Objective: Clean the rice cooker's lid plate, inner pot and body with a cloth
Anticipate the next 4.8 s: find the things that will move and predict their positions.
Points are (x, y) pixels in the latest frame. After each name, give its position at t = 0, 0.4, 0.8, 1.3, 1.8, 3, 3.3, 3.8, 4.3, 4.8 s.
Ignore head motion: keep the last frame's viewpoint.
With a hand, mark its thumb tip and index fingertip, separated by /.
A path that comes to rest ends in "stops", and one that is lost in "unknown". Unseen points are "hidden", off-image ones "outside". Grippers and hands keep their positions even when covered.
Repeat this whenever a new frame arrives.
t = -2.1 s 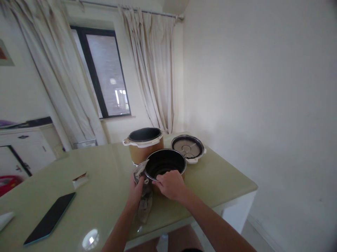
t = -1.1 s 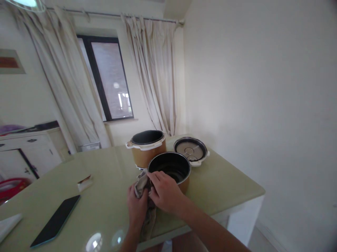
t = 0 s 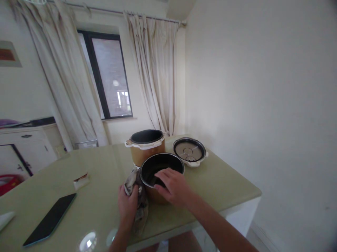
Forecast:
purple and beige patterned cloth: (138, 197) (139, 194) (146, 201) (140, 194) (145, 196) (146, 194) (150, 200) (141, 199) (155, 206) (178, 218)
left hand: (135, 184)/(132, 182) (138, 181)/(136, 182) (148, 195)/(144, 189) (138, 181)/(136, 177) (149, 198)/(147, 193) (148, 195)/(147, 187) (152, 204)/(151, 194) (140, 185)/(139, 178) (156, 208)/(156, 198) (172, 220)/(177, 205)
right hand: (155, 185)/(156, 177) (164, 176)/(171, 184) (155, 181)/(161, 189) (167, 174)/(175, 181) (163, 176)/(170, 185) (152, 183)/(162, 189) (151, 185)/(159, 190) (165, 177)/(174, 184) (156, 181)/(163, 190) (156, 183)/(155, 182)

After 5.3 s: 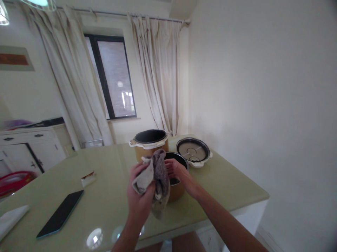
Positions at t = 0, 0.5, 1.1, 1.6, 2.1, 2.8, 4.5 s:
purple and beige patterned cloth: (155, 181) (163, 153) (165, 155) (170, 154) (166, 158) (164, 159) (161, 152)
left hand: (152, 177)/(146, 166) (153, 147)/(154, 144) (147, 151)/(146, 153) (162, 153)/(163, 148) (156, 147)/(156, 147) (148, 150)/(146, 145) (142, 136)/(142, 136)
right hand: (173, 162)/(163, 163) (170, 148)/(171, 142) (184, 140)/(184, 134) (175, 141)/(172, 138) (174, 143)/(172, 142) (179, 154)/(177, 149) (185, 139)/(181, 136)

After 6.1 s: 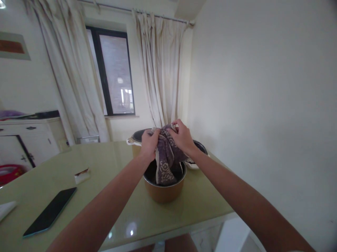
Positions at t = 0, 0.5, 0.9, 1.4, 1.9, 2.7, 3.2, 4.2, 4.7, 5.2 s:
black and copper inner pot: (164, 183) (164, 183) (162, 175) (159, 176) (156, 177) (152, 179) (157, 183) (168, 186) (170, 189) hidden
purple and beige patterned cloth: (166, 154) (183, 155) (189, 168) (182, 173) (176, 167) (182, 178) (175, 159) (163, 153) (149, 166) hidden
right hand: (169, 129)/(171, 125) (196, 146)/(200, 140) (204, 160)/(203, 164) (205, 174)/(207, 168) (178, 166)/(182, 160) (183, 186)/(191, 177) (178, 160)/(177, 157) (166, 153)/(165, 153) (150, 164)/(149, 163) unknown

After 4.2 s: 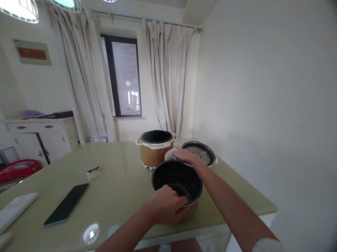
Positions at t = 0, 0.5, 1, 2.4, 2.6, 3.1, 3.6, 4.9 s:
black and copper inner pot: (177, 188) (179, 190) hidden (175, 175) (176, 174) (176, 175) (175, 176) (178, 174)
purple and beige patterned cloth: (171, 155) (157, 166) hidden (158, 199) (152, 192) (156, 190) (158, 198) (161, 190)
left hand: (185, 209)/(180, 207) (192, 209)/(187, 205) unknown
right hand: (173, 154)/(172, 155) (158, 164)/(157, 163) unknown

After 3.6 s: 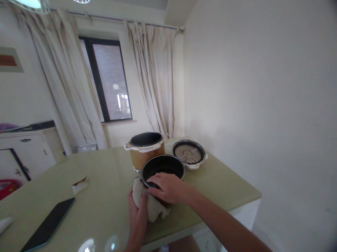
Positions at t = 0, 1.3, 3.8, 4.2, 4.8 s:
purple and beige patterned cloth: (149, 202) (152, 194) (147, 195) (152, 199) (160, 206)
left hand: (143, 192)/(136, 186) (145, 174)/(146, 175) (145, 168)/(145, 170) unknown
right hand: (148, 190)/(150, 182) (151, 182)/(161, 185) (150, 188)/(160, 185) (149, 185)/(161, 185) (150, 183)/(161, 183)

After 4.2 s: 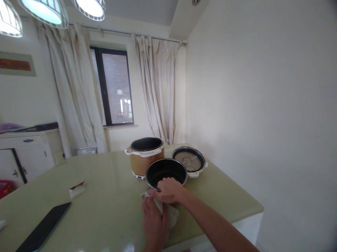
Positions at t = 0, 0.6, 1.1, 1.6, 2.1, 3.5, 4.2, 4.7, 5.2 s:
purple and beige patterned cloth: (150, 206) (159, 214) (170, 222) (151, 206) (167, 218) (147, 215) (147, 211) (146, 205) hidden
right hand: (148, 191)/(160, 192) (149, 189)/(160, 190) (145, 182)/(155, 189) (171, 176)/(179, 183) (156, 189)/(162, 196) (139, 199)/(152, 195) (145, 192)/(154, 193) (156, 201)/(165, 193) (145, 189)/(155, 190)

